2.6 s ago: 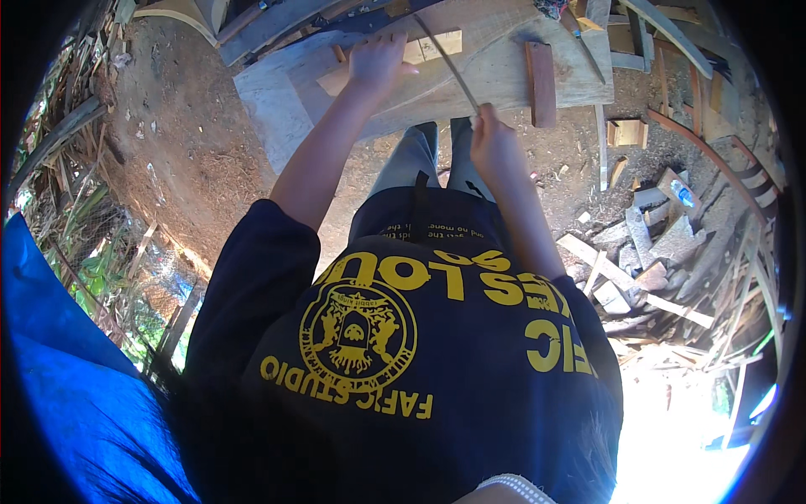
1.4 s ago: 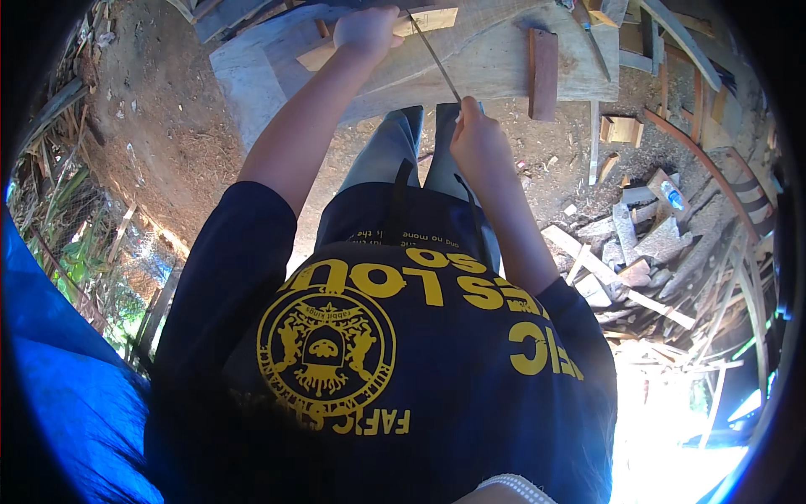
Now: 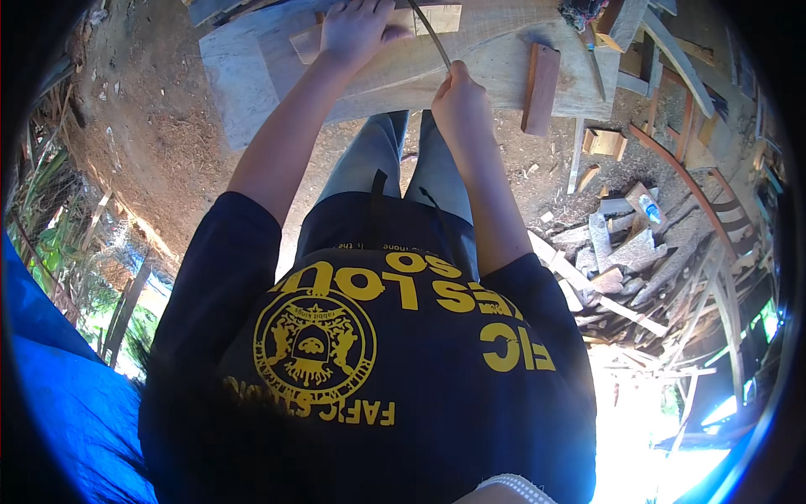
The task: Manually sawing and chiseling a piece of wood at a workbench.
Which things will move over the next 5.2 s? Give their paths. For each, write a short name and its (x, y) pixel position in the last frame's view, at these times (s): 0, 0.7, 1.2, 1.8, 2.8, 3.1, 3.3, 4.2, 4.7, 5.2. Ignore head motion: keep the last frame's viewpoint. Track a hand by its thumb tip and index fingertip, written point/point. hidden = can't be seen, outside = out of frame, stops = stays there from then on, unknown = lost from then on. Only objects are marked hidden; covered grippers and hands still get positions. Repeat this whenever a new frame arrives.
hacksaw blade: (431, 33) (433, 54) (440, 61) (430, 64) (432, 81) (514, 178) (479, 85) (537, 95) (409, 26) (407, 32)
pale wooden slat: (388, 25) (388, 28) (388, 25) (393, 23) (390, 39) (392, 38) (392, 38) (391, 28) (381, 39) (377, 41)
left hand: (398, 27)/(381, 10) (392, 10)/(380, 11) (389, 2)/(375, 6) outside/(371, 14) (398, 13)/(381, 34) (400, 14)/(383, 34) (398, 14)/(382, 34) (390, 4)/(377, 23) (381, 14)/(366, 36) (377, 16)/(361, 38)
right hand: (448, 81)/(451, 80) (445, 107)/(449, 107) (460, 121)/(463, 120) (437, 120)/(440, 121) (440, 139)/(442, 146) (487, 232)/(484, 235) (459, 148)/(458, 150) (504, 142)/(508, 138) (416, 79)/(421, 74) (408, 95)/(411, 90)

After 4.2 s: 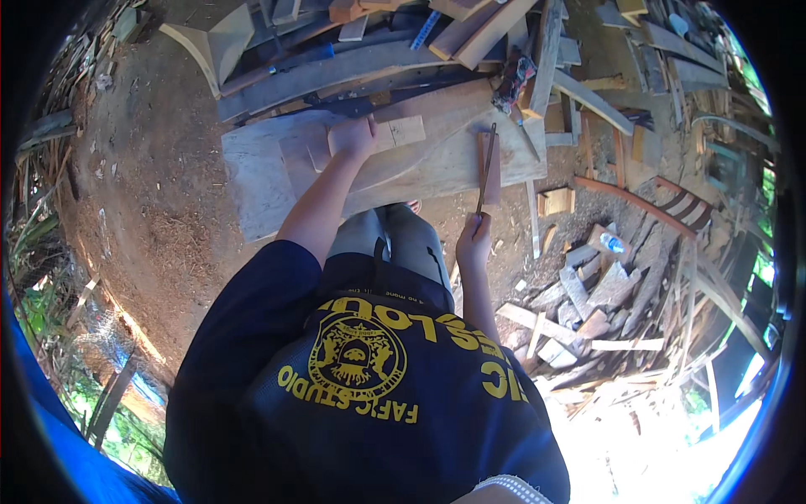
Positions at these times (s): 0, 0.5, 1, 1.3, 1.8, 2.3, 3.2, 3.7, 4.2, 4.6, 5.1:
hacksaw blade: (486, 171) (388, 135) (387, 140) (394, 159) (388, 147) (396, 152) (394, 158) (399, 180) (399, 175) (426, 168) (449, 185)
pale wooden slat: (375, 137) (369, 147) (366, 149) (367, 150) (366, 148) (373, 151) (363, 141) (369, 149) (368, 144) (373, 161) (363, 179)
left hand: (374, 118)/(364, 134) (368, 127)/(357, 145) (366, 128)/(354, 147) (365, 127)/(352, 145) (364, 125)/(352, 144) (370, 126)/(357, 144) (362, 119)/(350, 137) (361, 123)/(352, 139) (360, 123)/(350, 141) (376, 143)/(365, 150) (378, 182)/(378, 167)
right hand: (469, 212)/(472, 210) (397, 177)/(400, 173) (392, 191)/(394, 186) (400, 205)/(403, 197) (396, 189)/(398, 186) (406, 200)/(409, 195) (408, 195)/(408, 189) (420, 230)/(422, 226) (405, 212)/(409, 213) (435, 170)/(442, 184) (453, 178)/(454, 185)

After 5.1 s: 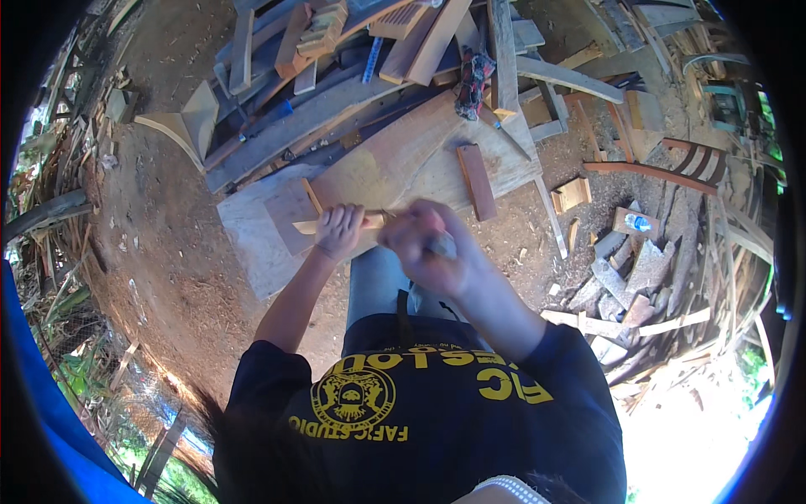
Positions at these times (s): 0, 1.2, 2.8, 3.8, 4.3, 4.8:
hacksaw blade: (403, 219) (474, 161) (374, 183) (376, 188) (368, 173) (369, 180)
pale wooden slat: (350, 223) (295, 195) (348, 186) stops
reddish-brown wooden block: (476, 181) (472, 175) (380, 161) stops
left hand: (365, 223)/(361, 208) (294, 220)/(279, 188) (351, 200)/(337, 174) (350, 198)/(336, 174) (352, 199)/(339, 178) (349, 200)/(337, 181)
right hand: (405, 211)/(409, 218) (476, 208)/(489, 197) (399, 232)/(401, 217) (397, 228)/(397, 212) (395, 220)/(394, 208) (392, 219)/(392, 206)

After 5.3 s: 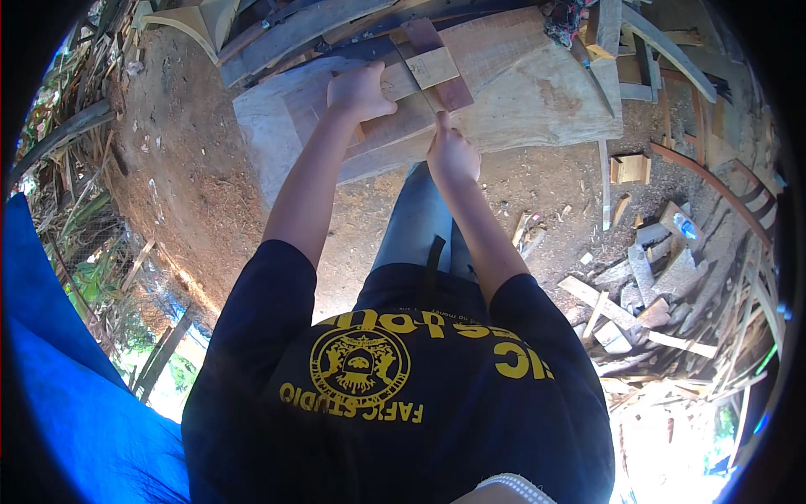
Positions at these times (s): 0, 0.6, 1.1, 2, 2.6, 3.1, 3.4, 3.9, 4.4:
hacksaw blade: (416, 79) (416, 78) (422, 89) (424, 93) (420, 97) (425, 107) (412, 85) (436, 111) (428, 103)
pale wooden slat: (389, 84) (389, 80) (389, 81) (393, 97) (391, 91) (396, 97) (402, 106) (392, 92) (391, 94)
left hand: (388, 109)/(378, 75) (386, 104)/(379, 76) (387, 95)/(377, 68) (391, 107)/(388, 89) (387, 108)/(379, 95) (389, 109)/(381, 91) (393, 112)/(387, 92) (401, 109)/(380, 79) (400, 110)/(384, 80)
right hand: (438, 137)/(442, 120) (438, 135)/(442, 119) (425, 118)/(425, 114) (449, 146)/(448, 129) (440, 152)/(441, 140) (443, 164)/(444, 144) (436, 138)/(436, 119) (457, 167)/(461, 163) (447, 155)/(452, 155)

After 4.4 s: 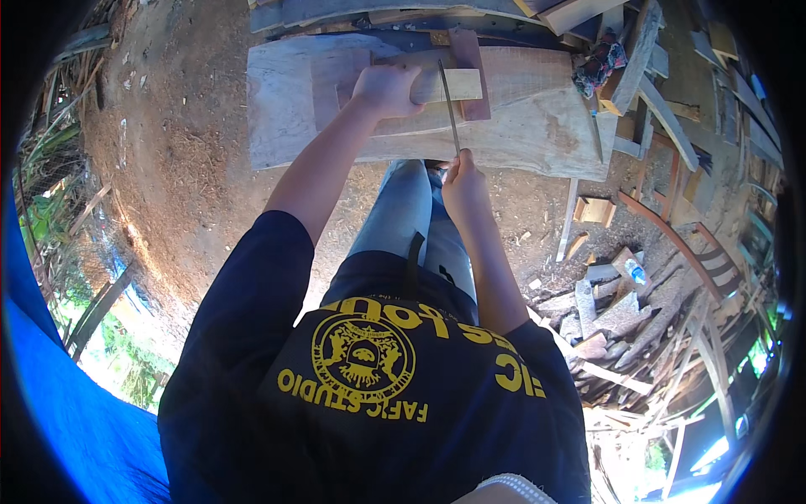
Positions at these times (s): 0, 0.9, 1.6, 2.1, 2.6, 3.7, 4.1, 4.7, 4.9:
hacksaw blade: (450, 107) (458, 103) (490, 116) (445, 85) (454, 93) (453, 88) (458, 98) (446, 72) (458, 101)
right hand: (454, 159)/(457, 160) (467, 152)/(467, 154) (493, 166)/(492, 171) (454, 135)/(455, 137) (462, 136)/(463, 137) (466, 130)/(467, 125) (465, 131)/(465, 125) (465, 123)/(465, 115) (465, 136)/(465, 125)

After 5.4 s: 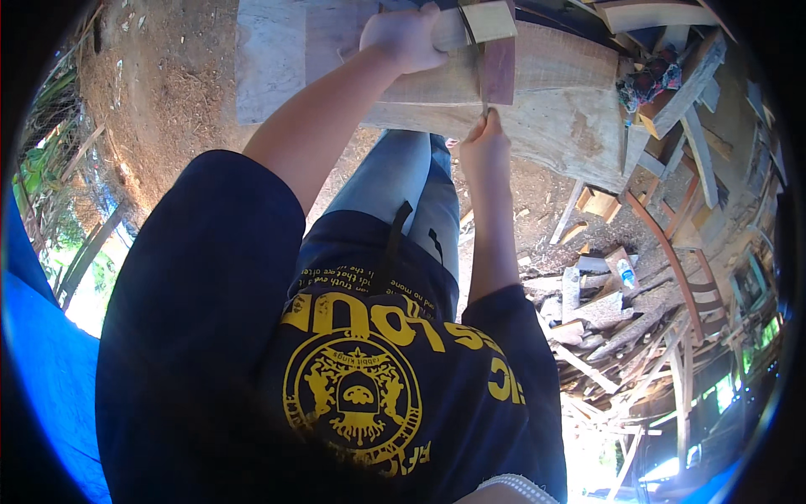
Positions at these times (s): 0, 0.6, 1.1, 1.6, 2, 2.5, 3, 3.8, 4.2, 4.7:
hacksaw blade: (476, 60) (482, 66) (507, 95) (478, 48) (475, 54) (486, 74) (484, 67) (481, 51) (478, 38) (481, 61)
pale wooden slat: (441, 31) (443, 34) (442, 30) (444, 48) (444, 49) (449, 39) (448, 39) (447, 39) (447, 39) (425, 44)
right hand: (482, 126)/(486, 121) (488, 126)/(487, 123) (495, 163)/(494, 161) (482, 107)/(481, 109) (475, 113)/(474, 114) (493, 131)/(493, 130) (489, 113)/(491, 100) (489, 104)/(489, 97) (489, 93)/(489, 87) (488, 101)/(487, 100)

